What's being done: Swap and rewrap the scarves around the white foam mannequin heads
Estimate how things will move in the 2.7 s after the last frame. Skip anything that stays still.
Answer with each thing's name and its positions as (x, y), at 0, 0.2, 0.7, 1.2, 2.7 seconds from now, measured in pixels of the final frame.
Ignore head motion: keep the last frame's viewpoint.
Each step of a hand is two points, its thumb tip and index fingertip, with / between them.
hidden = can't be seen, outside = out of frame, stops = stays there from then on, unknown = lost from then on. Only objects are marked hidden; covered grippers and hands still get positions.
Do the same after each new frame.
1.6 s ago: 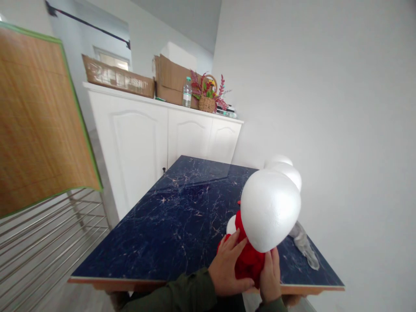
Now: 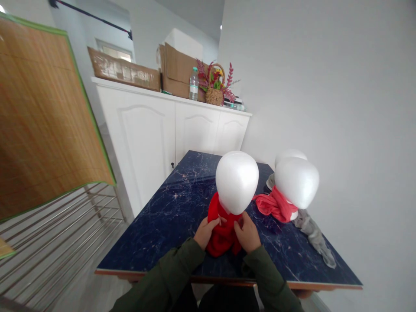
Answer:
bright red scarf: (223, 231) (220, 232) (230, 216) (233, 216) (264, 278)
left hand: (220, 219)/(220, 225) (213, 213)/(214, 223) (180, 199)/(182, 198) (197, 218)/(200, 211) outside
right hand: (237, 224)/(234, 217) (231, 228)/(230, 220) (261, 215)/(256, 213) (267, 210)/(266, 209) outside

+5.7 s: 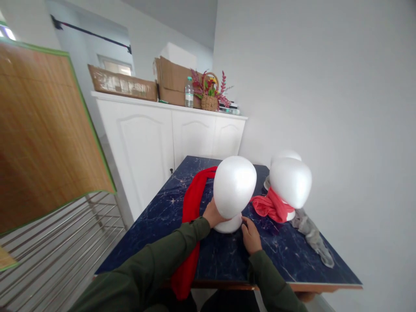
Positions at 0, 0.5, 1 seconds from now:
white foam mannequin head: (234, 190) (188, 153) (184, 155)
left hand: (231, 220)/(226, 197) (193, 174)/(177, 164) (189, 174)/(174, 167)

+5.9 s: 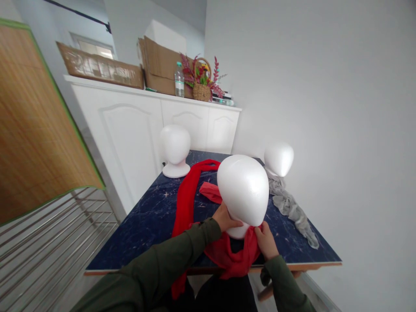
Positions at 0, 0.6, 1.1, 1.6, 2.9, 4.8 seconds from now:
white foam mannequin head: (242, 192) (187, 162) (154, 163) stops
coral pink scarf: (243, 254) (255, 233) (253, 233) (253, 233) (200, 222) (193, 199)
gray scarf: (291, 208) (291, 208) (291, 208) (291, 208) (291, 208) (272, 201)
left hand: (241, 226)/(235, 200) (190, 193)/(183, 176) (158, 188)/(151, 177) (154, 196)/(136, 184) unknown
right hand: (256, 227)/(255, 224) (258, 229)/(256, 227) (256, 231)/(254, 228) (256, 232)/(253, 230) (219, 269)/(210, 252) (277, 190)/(275, 191)

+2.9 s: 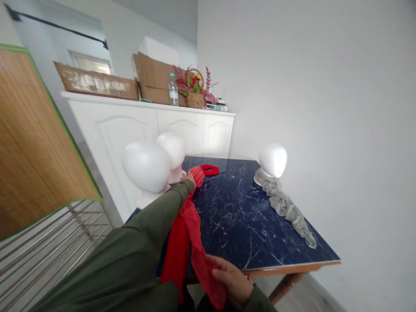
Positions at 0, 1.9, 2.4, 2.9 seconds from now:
white foam mannequin head: (272, 161) (271, 169) (268, 180) (265, 194)
coral pink scarf: (194, 227) (187, 205) stops
gray scarf: (285, 207) (267, 203) (258, 223) (244, 252)
right hand: (214, 275)/(206, 257) (272, 191)/(271, 192) unknown

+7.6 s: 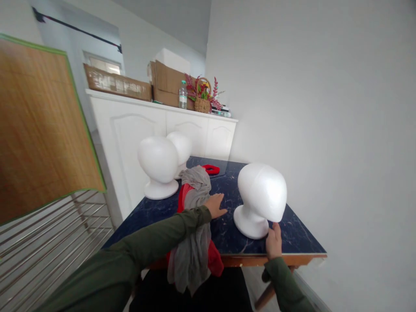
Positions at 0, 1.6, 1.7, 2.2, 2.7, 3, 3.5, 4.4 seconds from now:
white foam mannequin head: (261, 196) (133, 191) stops
left hand: (228, 210)/(226, 195) (140, 238)/(114, 222) (144, 254)/(117, 239) (232, 204)/(234, 201) (221, 205)/(225, 201) stops
right hand: (270, 227)/(271, 220) (246, 229)/(243, 224) (245, 229)/(243, 224) (224, 203)/(219, 204) (217, 199)/(214, 201) stops

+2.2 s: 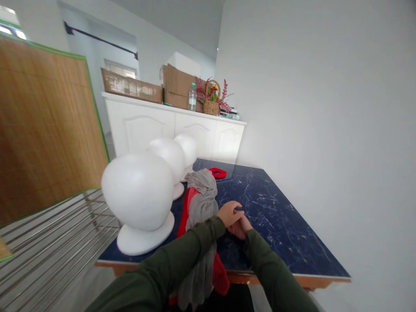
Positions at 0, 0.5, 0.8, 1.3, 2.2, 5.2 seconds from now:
left hand: (241, 214)/(243, 210) (228, 213)/(233, 209) stops
right hand: (232, 212)/(226, 213) (224, 206)/(222, 208) stops

